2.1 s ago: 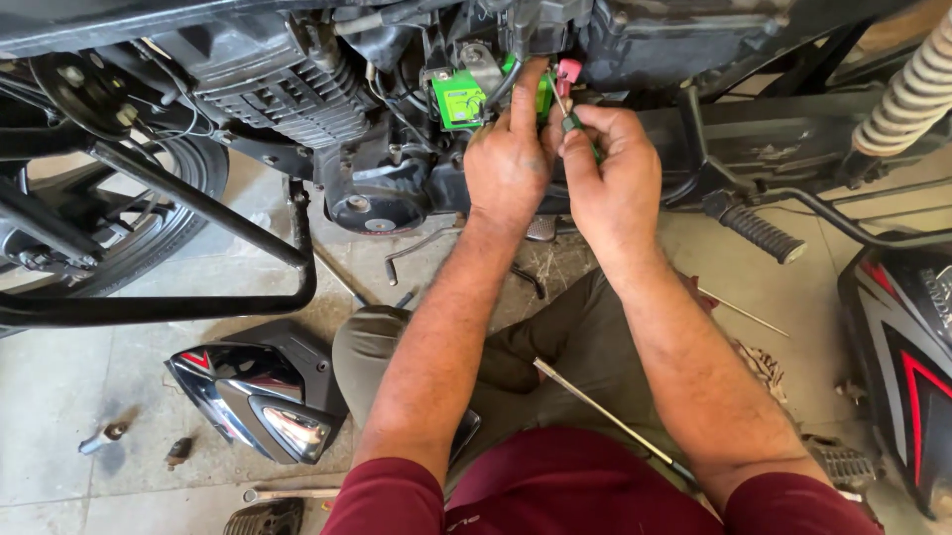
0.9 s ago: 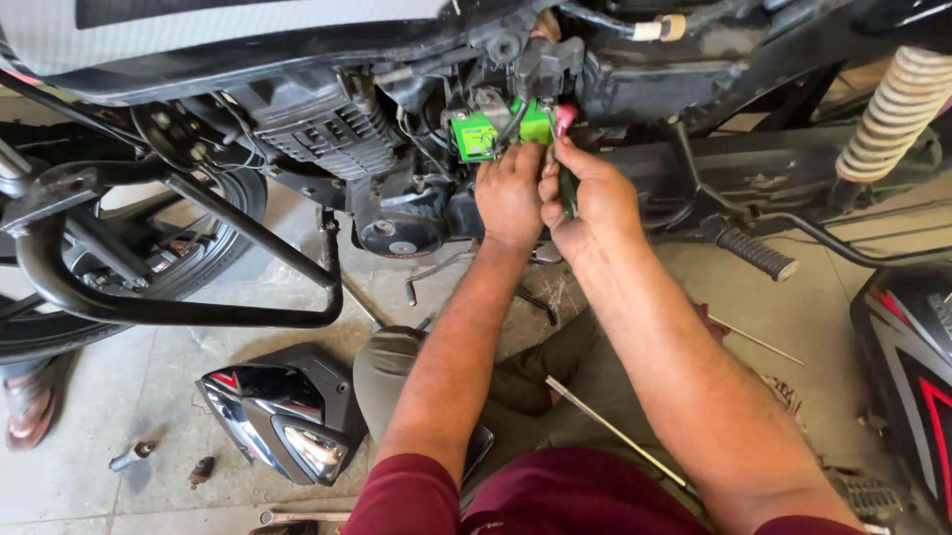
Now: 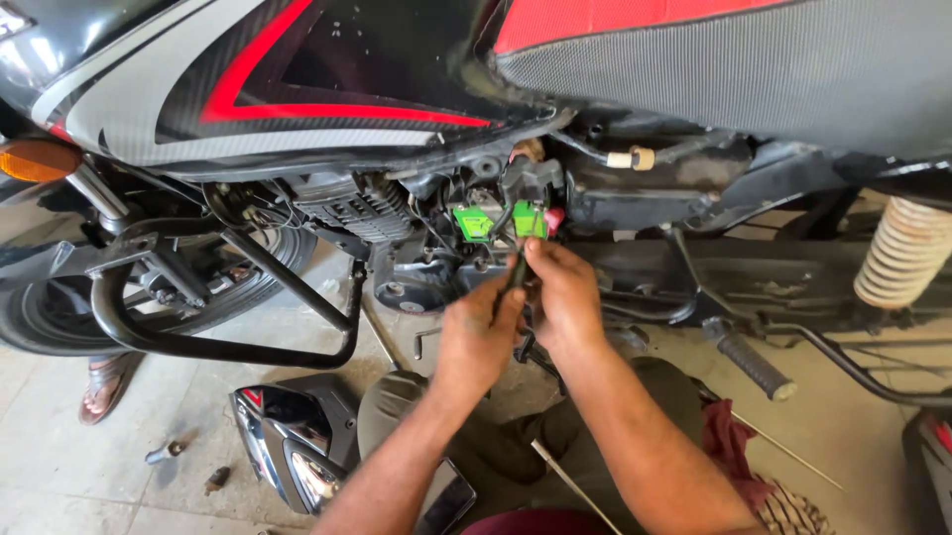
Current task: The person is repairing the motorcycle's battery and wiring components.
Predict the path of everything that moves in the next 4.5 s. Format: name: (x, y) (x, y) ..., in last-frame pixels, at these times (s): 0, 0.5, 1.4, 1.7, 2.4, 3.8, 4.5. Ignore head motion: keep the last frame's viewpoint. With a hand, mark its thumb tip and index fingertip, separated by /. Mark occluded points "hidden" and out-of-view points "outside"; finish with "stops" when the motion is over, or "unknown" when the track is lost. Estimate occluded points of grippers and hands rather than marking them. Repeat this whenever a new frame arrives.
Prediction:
green-handled screwdriver: (522, 260) (529, 266) (510, 268) (510, 281) (522, 267) (528, 255) (516, 266)
left hand: (520, 294)/(520, 283) (540, 307)/(521, 273) (505, 305)/(495, 283) (494, 298)/(507, 303) (523, 280)/(507, 255) (537, 257)/(519, 228) (514, 288)/(507, 283)
right hand: (534, 241)/(521, 247) (538, 253)/(519, 249) (520, 263)/(507, 246) (515, 264)/(510, 250) (528, 249)/(513, 235) (547, 256)/(535, 262) (533, 246)/(506, 257)

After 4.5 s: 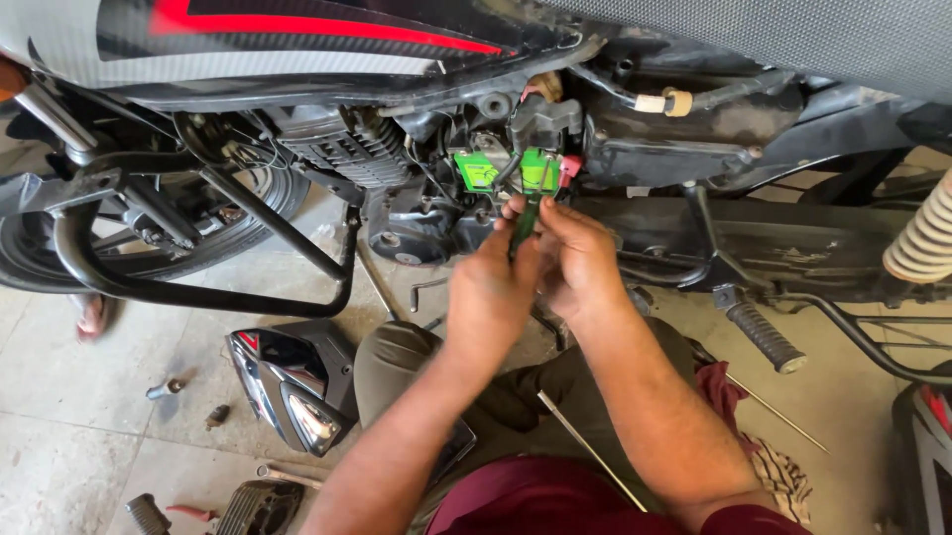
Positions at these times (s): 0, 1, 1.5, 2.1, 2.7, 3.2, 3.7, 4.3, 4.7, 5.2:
green-handled screwdriver: (528, 217) (536, 219) (539, 212) (513, 227) (516, 202) (611, 334) hidden hidden hidden hidden
blue T-handle socket wrench: (610, 474) (610, 474) (610, 474) (610, 474) (610, 474) (627, 480) (647, 492) (709, 410) (575, 349) (553, 336)
left hand: (525, 241)/(517, 236) (534, 248)/(540, 254) (551, 255)/(525, 206) (510, 250)/(506, 213) (513, 222)/(515, 181) (563, 396)/(550, 354) (586, 383)/(599, 387) (630, 246)/(638, 224) (561, 184)/(576, 157) (554, 176)/(575, 150)
right hand: (548, 195)/(517, 207) (551, 194)/(523, 201) (563, 190)/(531, 197) (536, 195)/(507, 194) (544, 179)/(517, 190) (618, 328)/(606, 336) (696, 519)/(710, 472) outside/(706, 505) (565, 463)/(529, 420) (529, 447)/(512, 400)

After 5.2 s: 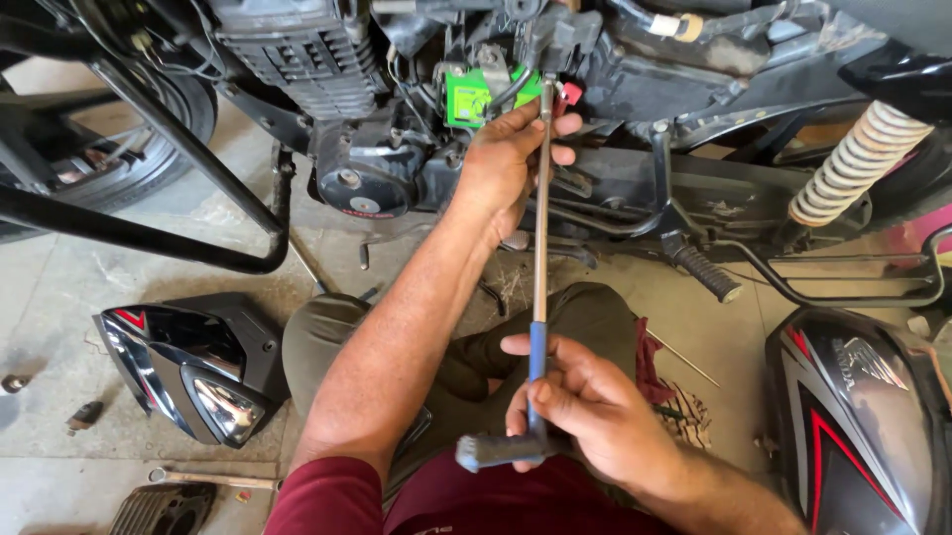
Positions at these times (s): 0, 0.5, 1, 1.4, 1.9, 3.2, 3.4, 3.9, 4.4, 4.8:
blue T-handle socket wrench: (540, 282) (527, 273) (509, 239) (514, 241) (520, 209) (523, 201) (515, 199) (522, 207) (533, 211) (536, 224)
left hand: (542, 119)/(560, 96) (545, 113)/(566, 91) (558, 431)/(529, 418) (512, 465)/(430, 362) (504, 399)/(462, 344) (542, 433)/(441, 391) (508, 399)/(562, 358) (503, 393)/(485, 353) (544, 383)/(528, 319) (564, 371)/(553, 313)
right hand: (538, 385)/(510, 343) (533, 378)/(502, 334) (532, 332)/(501, 321) (536, 283)/(500, 274) (525, 238)/(509, 240) (556, 159)/(541, 186) (557, 161)/(543, 189) (563, 163)/(549, 190) (567, 165)/(552, 193) (571, 172)/(557, 197)

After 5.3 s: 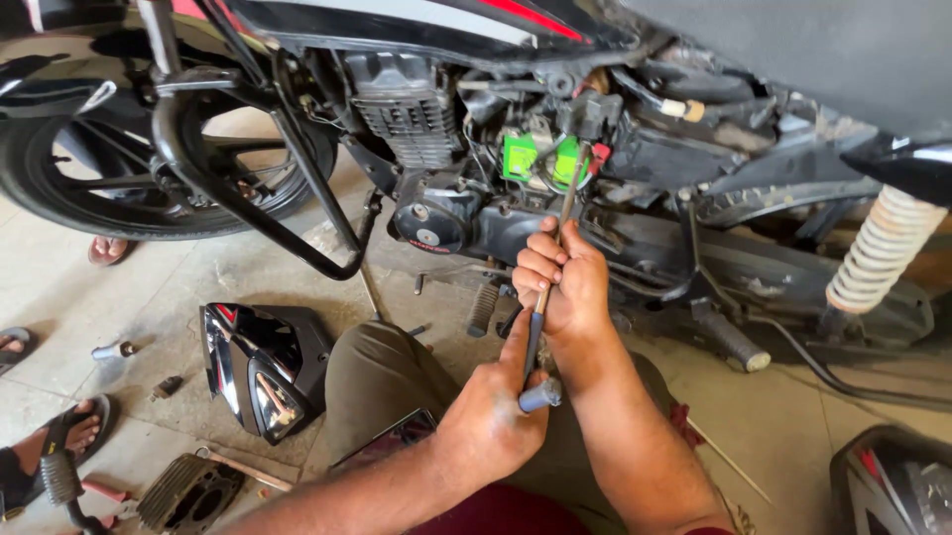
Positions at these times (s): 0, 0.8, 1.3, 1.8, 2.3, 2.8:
blue T-handle socket wrench: (552, 265) (465, 252) (469, 249) (478, 246) (489, 235) (493, 239)
left hand: (538, 389)/(520, 310) (425, 357)/(456, 305) (429, 349)/(459, 308) (457, 311)/(476, 291) (482, 319)/(491, 278) (479, 336)/(474, 288)
right hand: (569, 217)/(553, 230) (478, 206)/(449, 214) (480, 203)/(453, 213) (480, 252)/(456, 246) (492, 251)/(463, 247) (491, 247)/(462, 243)

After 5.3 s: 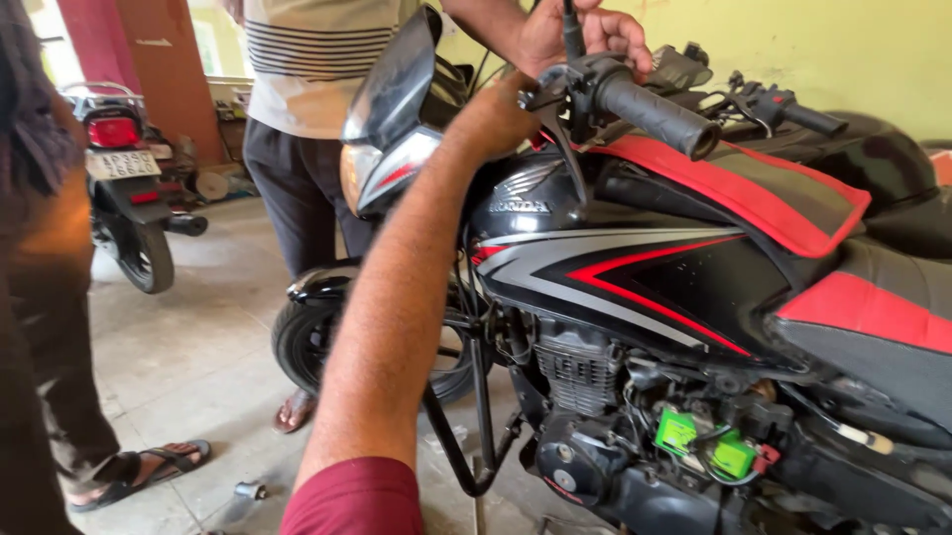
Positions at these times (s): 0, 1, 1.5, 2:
left hand: (531, 126)/(528, 74) (542, 526)/(550, 510) (635, 477)/(600, 404) (639, 475)/(615, 408)

